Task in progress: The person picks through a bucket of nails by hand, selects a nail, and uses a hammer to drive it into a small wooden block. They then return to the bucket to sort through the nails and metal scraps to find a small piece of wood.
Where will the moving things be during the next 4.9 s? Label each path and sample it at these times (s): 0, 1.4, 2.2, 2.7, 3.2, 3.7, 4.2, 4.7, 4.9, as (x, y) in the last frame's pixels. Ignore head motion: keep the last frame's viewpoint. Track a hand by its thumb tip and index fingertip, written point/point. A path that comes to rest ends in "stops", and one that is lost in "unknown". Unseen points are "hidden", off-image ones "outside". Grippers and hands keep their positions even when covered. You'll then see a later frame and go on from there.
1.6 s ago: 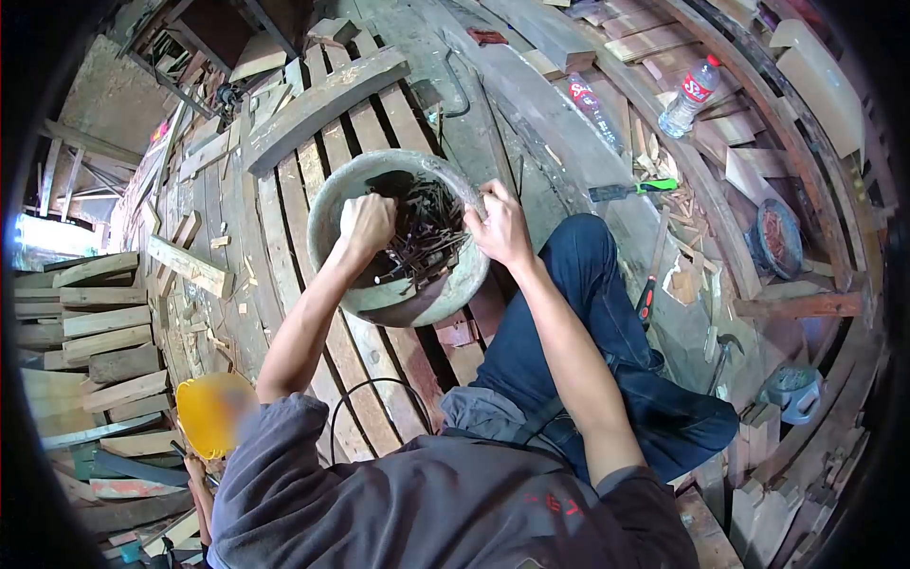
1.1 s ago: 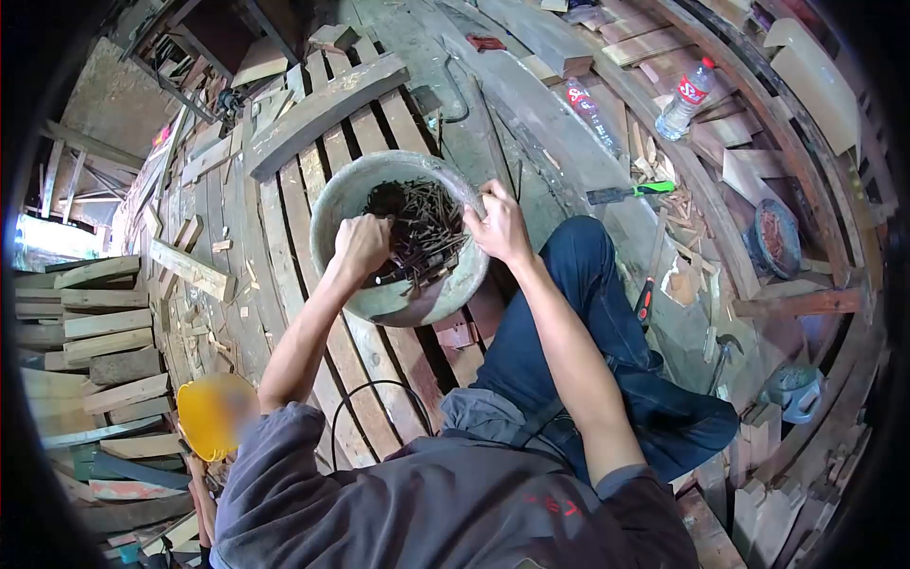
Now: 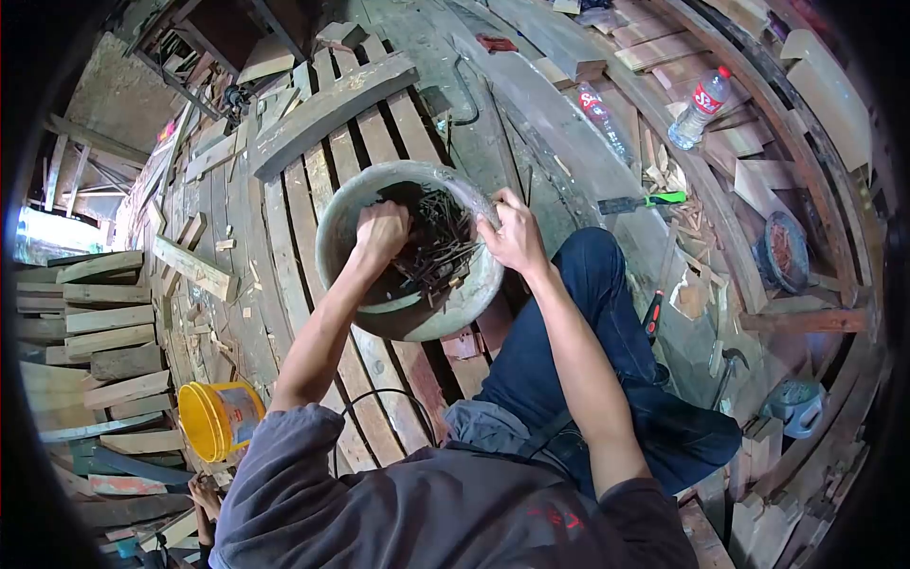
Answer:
grey bucket of nails: (409, 250) (410, 240) (408, 239) (410, 249) (409, 252) (411, 254) (421, 263) (425, 264) (421, 258)
left hand: (411, 218)/(398, 217) (411, 206)/(409, 186) (415, 214)/(410, 202) (410, 220)/(402, 213) (409, 221)/(403, 242) (412, 227)/(406, 239) (415, 245)/(405, 222) (420, 250)/(408, 225) (420, 236)/(409, 218)

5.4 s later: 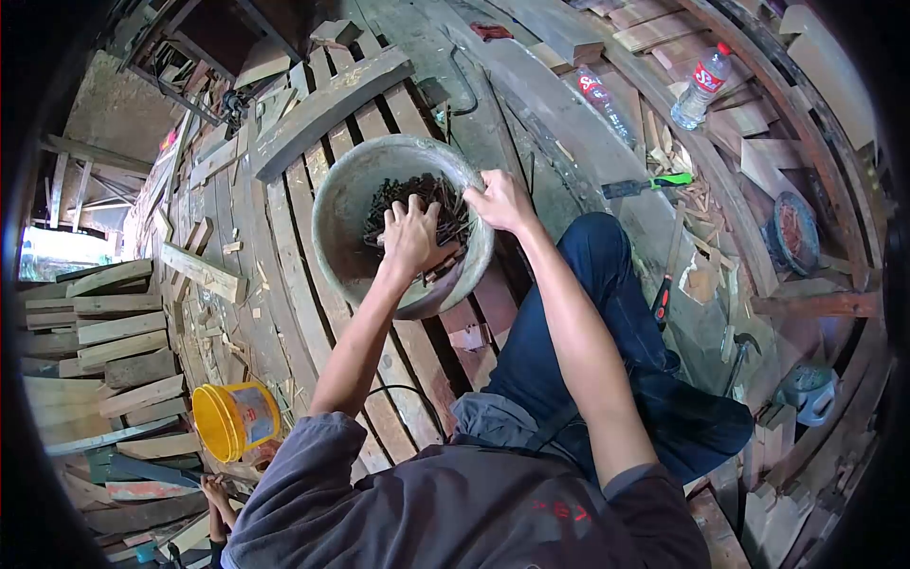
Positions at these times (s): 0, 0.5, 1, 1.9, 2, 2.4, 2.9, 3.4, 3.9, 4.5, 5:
grey bucket of nails: (404, 228) (401, 223) (404, 195) (403, 184) (400, 195) (418, 250) stops
left hand: (452, 247)/(435, 203) (434, 226)/(430, 201) (421, 194)/(403, 173) (419, 269)/(397, 259) (430, 274)/(412, 265) (485, 302)/(465, 306) (479, 262)/(454, 217) (461, 251)/(452, 228) (477, 242)/(459, 220) (470, 267)/(461, 224) (459, 254)/(451, 239)
right hand: (467, 192)/(478, 196) (464, 187)/(476, 190) (468, 173)/(483, 177) (432, 232)/(457, 245) (445, 228)/(462, 240) (490, 246)/(509, 247) (492, 246)/(508, 233) stops

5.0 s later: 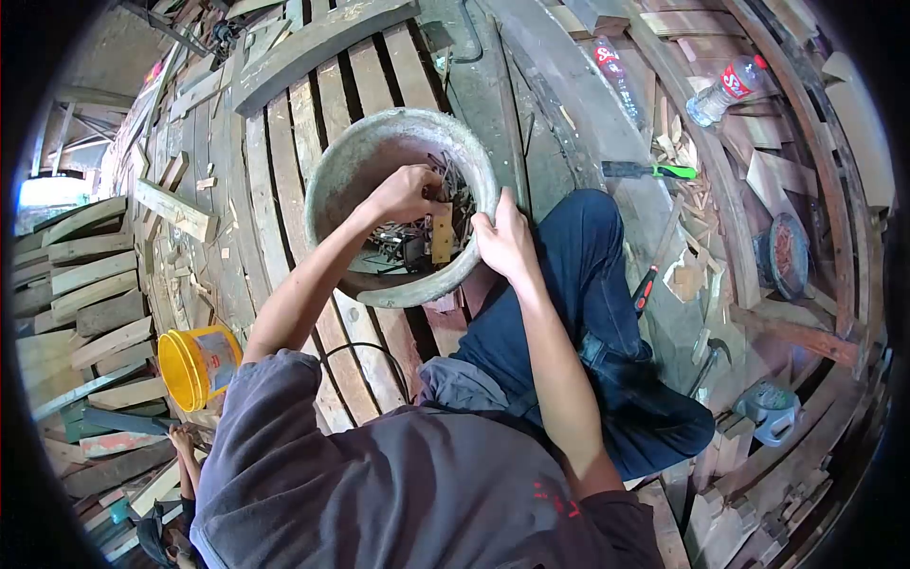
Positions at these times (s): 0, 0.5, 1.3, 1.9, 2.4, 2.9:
small tan strip with holes: (442, 233) (421, 217) (420, 209) (403, 186) stops
left hand: (441, 213)/(435, 195) (411, 192)/(404, 192) (411, 188)/(398, 162) (445, 251)/(436, 229) (432, 240)/(435, 187) (457, 238)/(448, 194)

